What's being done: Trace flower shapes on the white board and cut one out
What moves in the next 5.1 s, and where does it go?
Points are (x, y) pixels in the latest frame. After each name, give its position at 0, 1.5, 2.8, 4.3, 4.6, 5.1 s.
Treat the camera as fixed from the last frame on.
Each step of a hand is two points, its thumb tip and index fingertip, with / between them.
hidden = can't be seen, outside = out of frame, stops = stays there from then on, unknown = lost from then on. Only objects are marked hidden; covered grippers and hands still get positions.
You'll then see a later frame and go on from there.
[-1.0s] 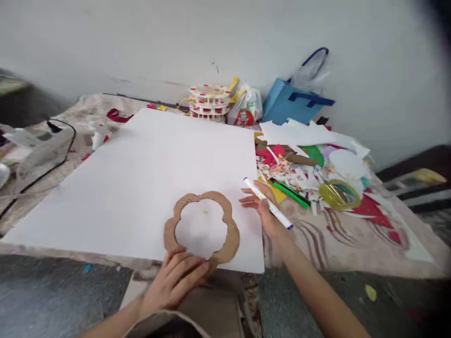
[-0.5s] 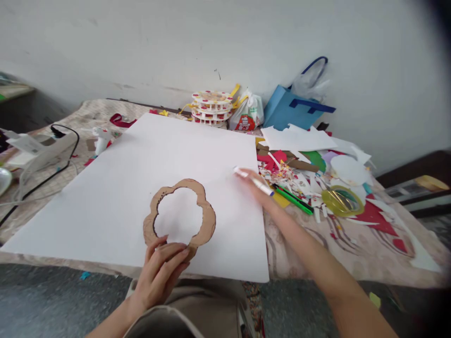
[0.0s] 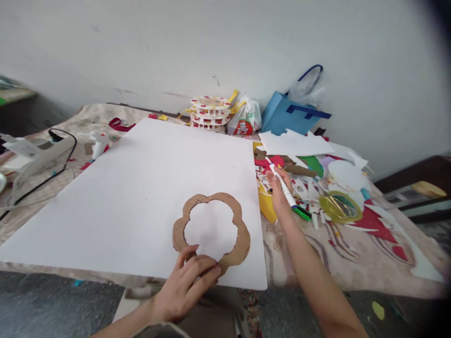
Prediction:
brown cardboard flower template: (211, 232) (220, 228) (221, 227) (231, 240) stops
white marker with blue end: hidden (260, 189) (265, 186) (268, 186) (268, 186) (278, 210)
small white and blue marker cap: hidden (240, 194) (209, 244) (216, 247) stops
left hand: (209, 275)/(220, 270) (238, 199)/(234, 200) (215, 251)/(210, 246) (221, 270)/(216, 253) stops

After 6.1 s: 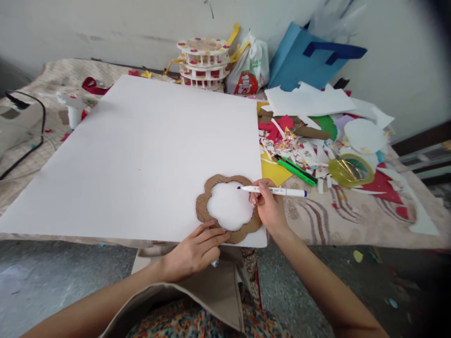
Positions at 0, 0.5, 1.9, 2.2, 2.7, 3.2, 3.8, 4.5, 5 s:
white marker with blue end: (272, 191) (257, 204) (245, 216) (245, 216) (236, 221) (234, 221) (233, 226) (248, 228) (254, 231)
small white and blue marker cap: (215, 263) (215, 263) (212, 255) (207, 230) stops
left hand: (217, 251)/(218, 259) (219, 252)/(216, 260) (211, 245)/(211, 251) (202, 235)/(204, 233) (212, 241)/(205, 230) (212, 241)/(205, 229) (210, 240)/(205, 230) (209, 239)/(206, 233) (219, 239)/(207, 229)
right hand: (260, 183)/(256, 189) (242, 203)/(238, 200) (233, 211)/(231, 203) (232, 212)/(231, 203) (224, 218)/(221, 209) (221, 216)/(219, 209) (219, 222)/(216, 217) (234, 229)/(228, 225) (240, 233)/(233, 229)

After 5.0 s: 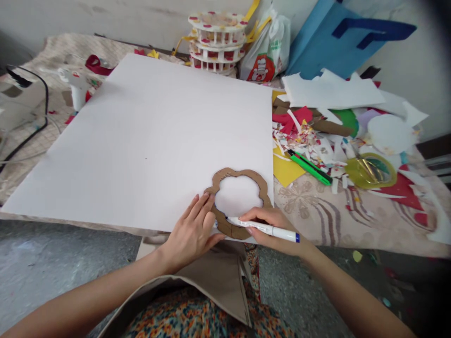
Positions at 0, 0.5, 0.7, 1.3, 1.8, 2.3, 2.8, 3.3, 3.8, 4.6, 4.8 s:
white marker with blue end: (264, 228) (274, 224) (281, 217) (283, 184) (277, 204) (272, 204) (273, 204) (283, 203) (274, 200) (270, 196) (269, 196)
small white and blue marker cap: (215, 224) (219, 222) (219, 221) (219, 222) (219, 221) (233, 243) hidden hidden hidden hidden hidden
left hand: (226, 234)/(214, 222) (227, 224)/(216, 220) (227, 224)/(217, 218) (226, 223)/(217, 218) (227, 223)/(218, 216) (235, 236)/(230, 237) (249, 250)/(244, 249) stops
right hand: (249, 230)/(241, 225) (261, 232)/(250, 228) (271, 229)/(258, 224) (266, 197)/(258, 195) (260, 223)/(262, 197) (256, 222)/(257, 198) (262, 216)/(258, 196) (265, 210)/(266, 209) (259, 209)/(261, 209) (255, 202)/(260, 205) (254, 202)/(260, 206)

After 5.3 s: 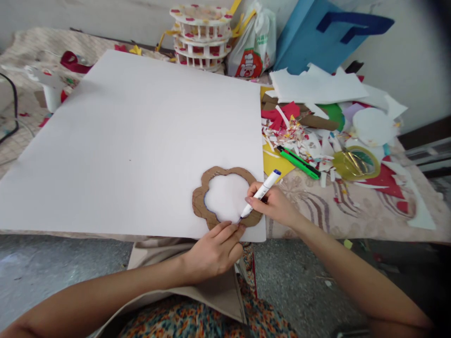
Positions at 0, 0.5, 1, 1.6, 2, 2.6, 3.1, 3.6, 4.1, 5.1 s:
white marker with blue end: (261, 193) (264, 188) (254, 175) (244, 167) (247, 161) (236, 154) (222, 157) (240, 149) (261, 186) (260, 190)
right hand: (246, 200)/(252, 203) (252, 197)/(255, 199) (248, 185)/(250, 186) (242, 177)/(243, 178) (243, 170)/(245, 172) (236, 165)/(237, 164) (227, 168)/(227, 166) (235, 163)/(237, 162) (251, 189)/(245, 180) (252, 192)/(244, 184)

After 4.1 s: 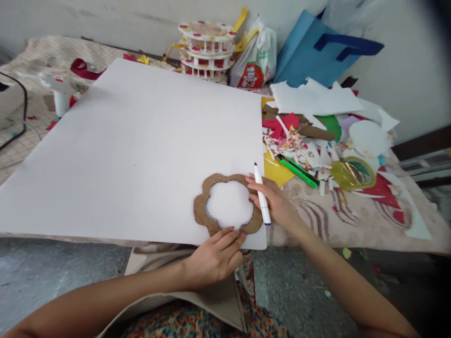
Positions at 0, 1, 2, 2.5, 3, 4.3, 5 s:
white marker with blue end: (262, 193) (261, 198) (274, 196) (258, 172) (238, 174) (237, 188) (238, 173)
left hand: (241, 257)/(235, 258) (236, 255)/(231, 261) (212, 220)/(212, 199) (213, 222)/(212, 197) (212, 222)/(207, 211) (212, 221)/(212, 202) (213, 221)/(210, 206)
right hand: (252, 196)/(246, 187) (253, 199)/(246, 191) (260, 195)/(254, 182) (241, 176)/(243, 177) (226, 188)/(223, 186) (225, 197)/(220, 195) (225, 183)/(224, 183)

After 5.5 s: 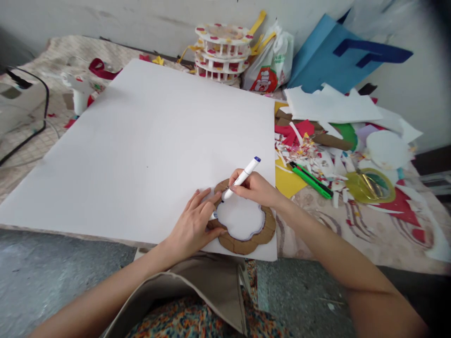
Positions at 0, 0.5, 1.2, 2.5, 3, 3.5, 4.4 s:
white marker with blue end: (241, 178) (241, 173) (264, 185) (284, 196) (294, 205) (291, 216) (278, 224)
left hand: (222, 228)/(219, 215) (222, 228)/(217, 216) (222, 228)/(222, 207) (221, 227)/(221, 206) (221, 227)/(223, 202) (221, 227)/(222, 207) (229, 230)/(225, 217)
right hand: (231, 189)/(231, 189) (231, 184)/(231, 184) (246, 187)/(251, 188) (267, 194)/(265, 192) (275, 201)/(274, 200) (278, 213)/(274, 204) (262, 229)/(262, 211)

